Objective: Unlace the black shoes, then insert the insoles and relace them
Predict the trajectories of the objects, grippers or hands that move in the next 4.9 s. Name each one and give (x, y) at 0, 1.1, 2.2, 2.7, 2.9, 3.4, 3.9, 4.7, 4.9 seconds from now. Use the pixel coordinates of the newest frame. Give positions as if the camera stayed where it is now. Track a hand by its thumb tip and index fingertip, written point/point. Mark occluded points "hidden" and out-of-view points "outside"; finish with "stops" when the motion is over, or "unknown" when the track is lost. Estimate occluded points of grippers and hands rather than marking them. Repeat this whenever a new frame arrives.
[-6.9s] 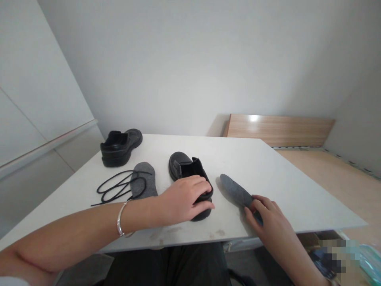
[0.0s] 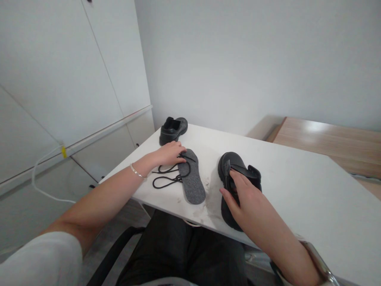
black leather shoe: (237, 184) (243, 193) stops
black shoelace: (180, 168) (209, 159) (261, 121) (247, 182) (252, 130) (215, 163) (246, 160) (268, 187) (268, 187)
left hand: (184, 161)/(186, 156) (212, 138)/(209, 138) (143, 61)/(155, 66) (172, 93)/(177, 98) (146, 74)/(153, 78) (220, 141)/(222, 141) (226, 164)/(226, 164) stops
right hand: (223, 187)/(226, 171) (278, 207)/(256, 197) unknown

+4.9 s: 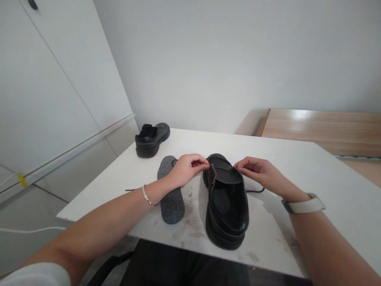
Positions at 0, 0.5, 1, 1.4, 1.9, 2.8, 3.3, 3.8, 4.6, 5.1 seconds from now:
black shoelace: (255, 191) (231, 163) (258, 195) (258, 195) (257, 194) (252, 200) (226, 158) (211, 169) (218, 164) (211, 167)
left hand: (210, 167)/(210, 167) (213, 168)/(210, 168) (213, 169)/(214, 165) (210, 169)/(217, 166) (211, 168)/(216, 166) (225, 171)/(219, 174) (214, 165)/(215, 172) (241, 146)/(238, 149) (245, 142)/(240, 140) (225, 160)/(226, 161)
right hand: (239, 170)/(238, 171) (238, 172)/(239, 173) (240, 173)/(241, 175) (240, 173)/(241, 174) (239, 171)/(239, 172) (240, 171)/(234, 174) (234, 168)/(231, 175) (235, 149)/(237, 152) (242, 147)/(240, 140) (242, 148)/(235, 143)

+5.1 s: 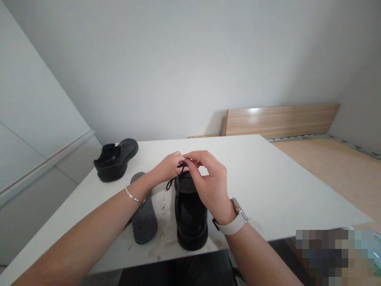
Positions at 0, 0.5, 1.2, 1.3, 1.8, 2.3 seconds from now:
black shoelace: (173, 180) (185, 157) (173, 121) (167, 118) (173, 110) (186, 130)
right hand: (189, 161)/(182, 159) (187, 149)/(184, 146) (159, 15)/outside outside outside unknown

